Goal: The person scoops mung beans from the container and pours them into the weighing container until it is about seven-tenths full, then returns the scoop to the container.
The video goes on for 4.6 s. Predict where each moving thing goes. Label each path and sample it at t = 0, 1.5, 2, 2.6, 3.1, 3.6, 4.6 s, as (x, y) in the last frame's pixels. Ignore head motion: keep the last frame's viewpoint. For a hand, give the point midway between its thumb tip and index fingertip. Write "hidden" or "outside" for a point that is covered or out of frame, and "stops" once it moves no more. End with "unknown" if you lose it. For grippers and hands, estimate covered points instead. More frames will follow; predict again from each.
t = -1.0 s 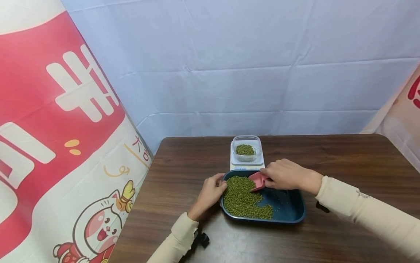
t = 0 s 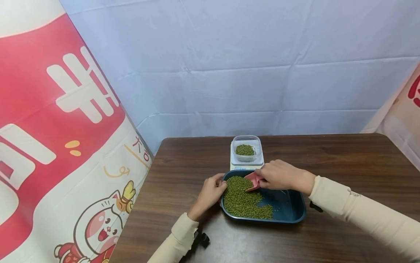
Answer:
pink plastic scoop: (253, 180) (244, 181) (242, 181) stops
right hand: (266, 182) (257, 182) (254, 183) (254, 184) (253, 185) (254, 185) (259, 184)

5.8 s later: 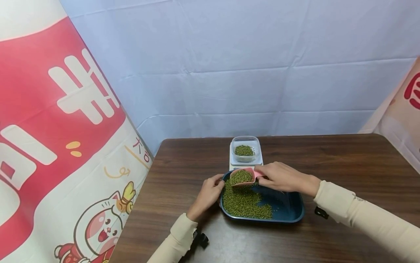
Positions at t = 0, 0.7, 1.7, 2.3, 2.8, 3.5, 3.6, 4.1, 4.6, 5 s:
pink plastic scoop: (245, 177) (247, 170) (249, 155) (251, 147) (255, 144) (256, 143) (256, 143) (257, 143) stops
right hand: (265, 179) (267, 172) (269, 158) (270, 150) (272, 147) (272, 146) (272, 146) (273, 146) stops

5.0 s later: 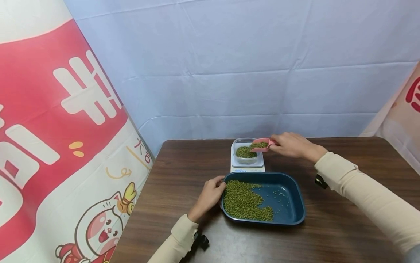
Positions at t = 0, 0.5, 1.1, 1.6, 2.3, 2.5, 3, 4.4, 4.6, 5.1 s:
pink plastic scoop: (261, 145) (262, 145) (262, 145) (263, 145) (263, 147) (264, 151) (269, 163) (284, 187) (286, 189) (289, 197)
right hand: (277, 147) (278, 147) (277, 147) (278, 148) (278, 149) (280, 153) (286, 166) (303, 187) (305, 188) (306, 197)

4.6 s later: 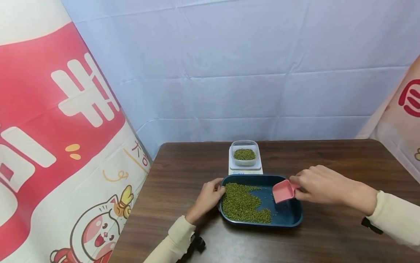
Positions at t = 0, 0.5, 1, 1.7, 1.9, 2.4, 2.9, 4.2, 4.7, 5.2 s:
pink plastic scoop: (284, 191) (287, 198) (286, 204) (284, 206) (282, 206) (280, 207) (276, 208) (268, 208) (265, 208) (263, 208)
right hand: (302, 190) (303, 198) (301, 203) (298, 205) (296, 206) (294, 208) (289, 208) (281, 210) (279, 209) (276, 209)

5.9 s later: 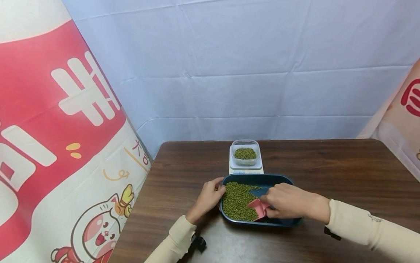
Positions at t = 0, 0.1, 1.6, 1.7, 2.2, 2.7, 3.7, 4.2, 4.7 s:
pink plastic scoop: (259, 208) (258, 208) (251, 208) (250, 208) (247, 207) (245, 207) (240, 207) stops
right hand: (273, 210) (272, 210) (264, 210) (264, 209) (260, 210) (256, 209) stops

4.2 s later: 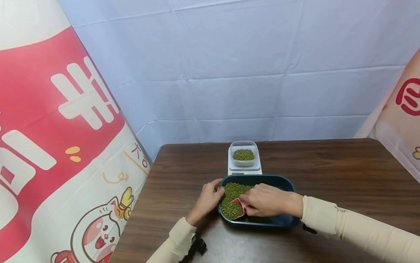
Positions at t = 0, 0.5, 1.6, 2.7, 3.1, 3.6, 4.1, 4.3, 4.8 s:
pink plastic scoop: (240, 207) (240, 206) (239, 199) (246, 188) (248, 184) (249, 176) (251, 170) (251, 168) (252, 162)
right hand: (252, 208) (253, 207) (258, 200) (269, 189) (270, 186) (271, 178) (271, 172) (271, 170) (271, 165)

